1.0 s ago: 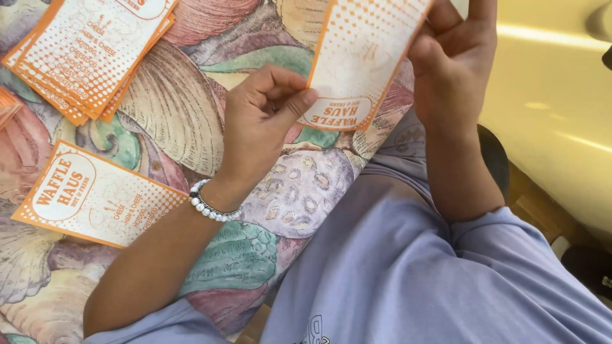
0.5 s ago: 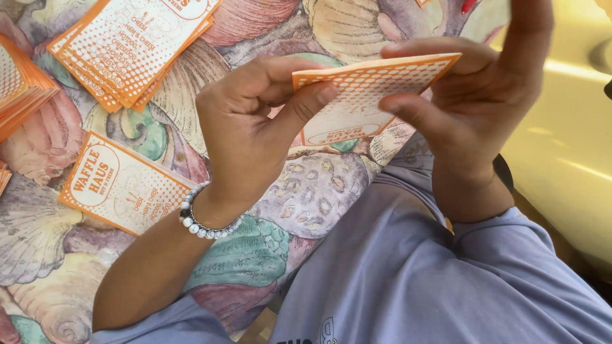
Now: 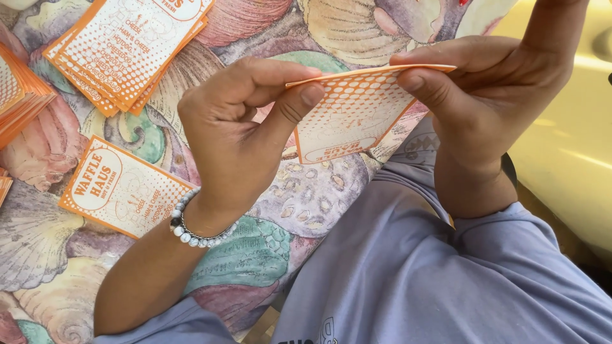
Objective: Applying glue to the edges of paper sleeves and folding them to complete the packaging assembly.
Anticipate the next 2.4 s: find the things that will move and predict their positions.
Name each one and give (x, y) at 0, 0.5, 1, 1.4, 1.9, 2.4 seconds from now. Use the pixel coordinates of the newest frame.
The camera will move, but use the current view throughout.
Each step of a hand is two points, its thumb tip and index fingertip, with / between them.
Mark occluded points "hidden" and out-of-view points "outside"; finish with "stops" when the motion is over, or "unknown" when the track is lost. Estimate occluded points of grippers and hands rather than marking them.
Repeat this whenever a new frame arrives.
orange and white Waffle Haus paper sleeve: (352, 115) (355, 114) (319, 104) (332, 98) (347, 83) (356, 83)
left hand: (320, 84)/(311, 77) (320, 90)/(313, 82) (312, 88)/(313, 79) (274, 63)/(278, 55) (299, 74)/(292, 79) (260, 44)/(248, 39)
right hand: (399, 54)/outside (436, 58)/outside (333, 91)/(341, 71) (390, 88)/outside (395, 115)/outside (435, 58)/outside

